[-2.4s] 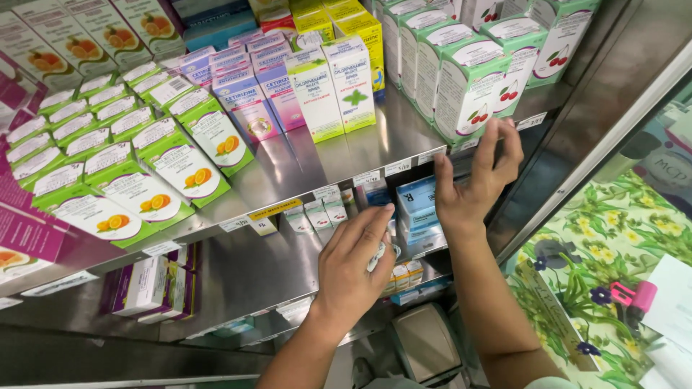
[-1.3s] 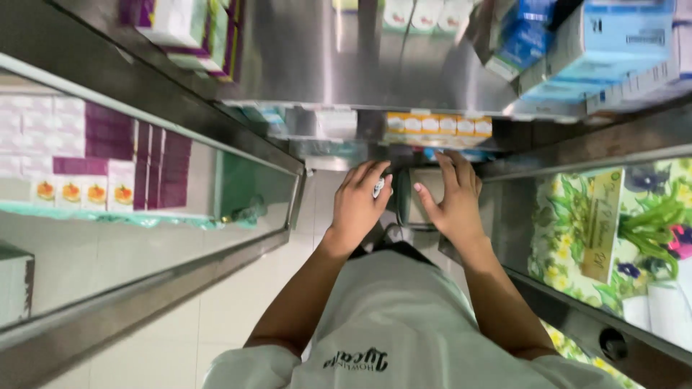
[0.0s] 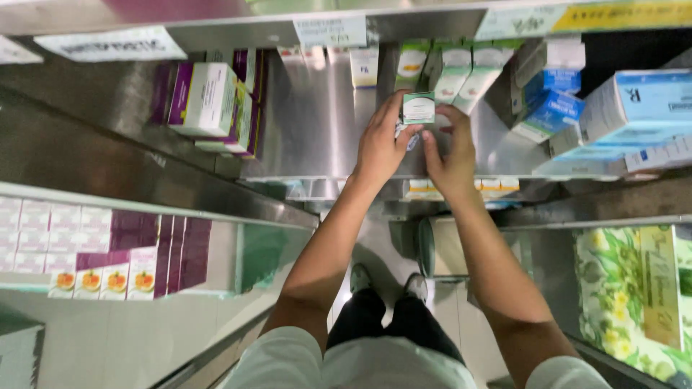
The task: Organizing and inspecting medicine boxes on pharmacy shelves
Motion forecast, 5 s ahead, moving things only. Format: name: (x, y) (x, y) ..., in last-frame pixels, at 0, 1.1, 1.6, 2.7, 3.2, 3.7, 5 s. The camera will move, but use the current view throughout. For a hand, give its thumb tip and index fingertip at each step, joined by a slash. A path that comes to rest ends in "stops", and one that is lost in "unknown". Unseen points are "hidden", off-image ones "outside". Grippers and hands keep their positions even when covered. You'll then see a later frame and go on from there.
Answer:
green and white cherry medicine box: (418, 109) outside outside outside outside outside outside
crumpled white and blue cloth: (408, 136) outside outside outside outside (475, 386) outside
left hand: (421, 125)/(405, 90) outside/(441, 368) outside outside outside outside outside
right hand: (429, 133)/(440, 110) (509, 369)/(464, 315) (535, 347)/(493, 311) (542, 368)/(502, 328) (538, 357)/(498, 318) (537, 347)/(498, 315) (533, 351)/(497, 317)

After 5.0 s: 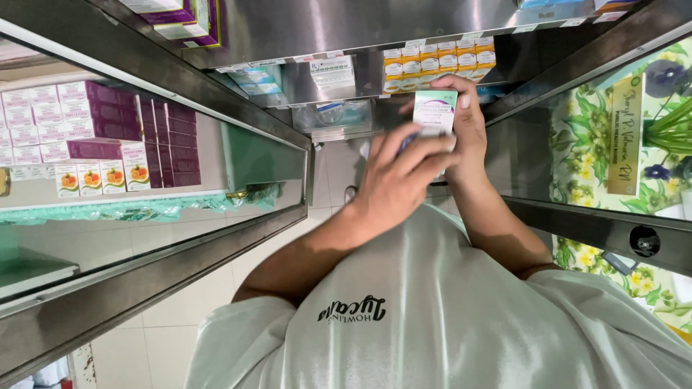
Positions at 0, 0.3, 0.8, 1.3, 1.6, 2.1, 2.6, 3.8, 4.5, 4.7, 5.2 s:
green and white cherry medicine box: (434, 130) (432, 135) (425, 140) (417, 135) (399, 134) (335, 168) (326, 161) (342, 159) (346, 151) (338, 152) (354, 153)
crumpled white and blue cloth: (413, 144) (402, 131) (413, 167) (394, 173) (367, 183) (304, 176) (279, 163) (290, 117) (290, 155) (298, 183) (283, 184)
left hand: (437, 161)/(455, 156) (428, 145)/(448, 142) (423, 189)/(445, 183) (410, 189)/(440, 181) (388, 183)/(410, 172) (325, 174)/(334, 160) (304, 161)/(311, 145) (311, 135)/(331, 134) (317, 170)/(333, 167) (317, 201)/(335, 198) (291, 191)/(313, 193)
right hand: (463, 96)/(436, 81) (465, 100)/(437, 90) (458, 110)/(430, 93) (432, 112)/(415, 100) (405, 107)/(371, 107) (319, 135)/(311, 156) (321, 125)/(307, 142) (359, 121)/(330, 125) (366, 122)/(341, 137) (362, 122)/(325, 126) (380, 133)/(338, 122)

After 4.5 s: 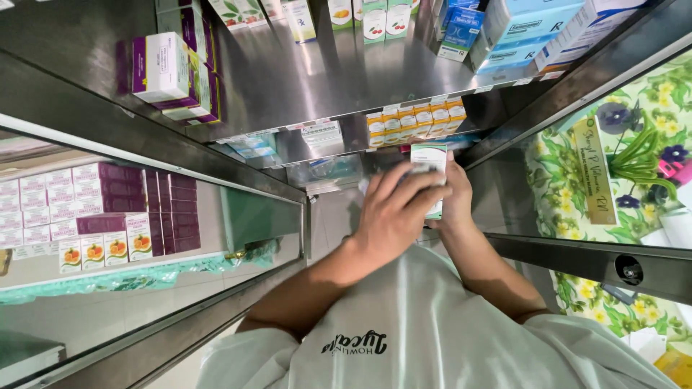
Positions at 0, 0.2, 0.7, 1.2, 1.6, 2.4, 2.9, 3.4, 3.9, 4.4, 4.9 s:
green and white cherry medicine box: (429, 178) (429, 179) (437, 180) (434, 189) (431, 186) (436, 180) (436, 188) (435, 185) (488, 135) outside outside
crumpled white and blue cloth: (405, 182) (409, 207) (412, 205) (417, 152) (417, 171) (408, 155) (417, 156) (408, 174) (448, 170) (601, 90) outside
left hand: (433, 192)/(448, 188) (429, 220)/(447, 216) (418, 211)/(443, 210) (439, 168)/(453, 162) (430, 199)/(450, 189) (439, 167)/(452, 159) (434, 163)/(454, 156) (436, 185)/(453, 178) (481, 176)/(467, 134) (605, 89)/outside outside
right hand: (447, 152)/(424, 167) (451, 151)/(414, 158) (461, 160)/(417, 155) (453, 156)/(425, 157) (446, 156)/(418, 141) (453, 142)/(424, 137) (453, 153)/(428, 152) (450, 149)/(419, 150) (477, 160)/(535, 98) (618, 61)/(691, 57) outside

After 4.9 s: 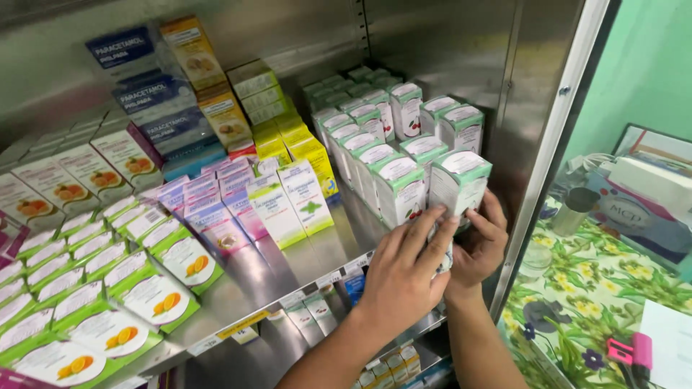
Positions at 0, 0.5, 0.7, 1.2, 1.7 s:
green and white cherry medicine box: (458, 189) (435, 169) (428, 165) (428, 165) hidden
crumpled white and blue cloth: (443, 257) (433, 260) (434, 263) (413, 312) (364, 380)
left hand: (443, 260)/(454, 220) (432, 257)/(446, 228) (432, 258)/(447, 233) (425, 308)/(429, 290) (367, 376)/(365, 355)
right hand: (448, 222)/(473, 215) (441, 197)/(454, 179) (435, 216)/(439, 199) (444, 273)/(452, 233) (386, 369)/(385, 335)

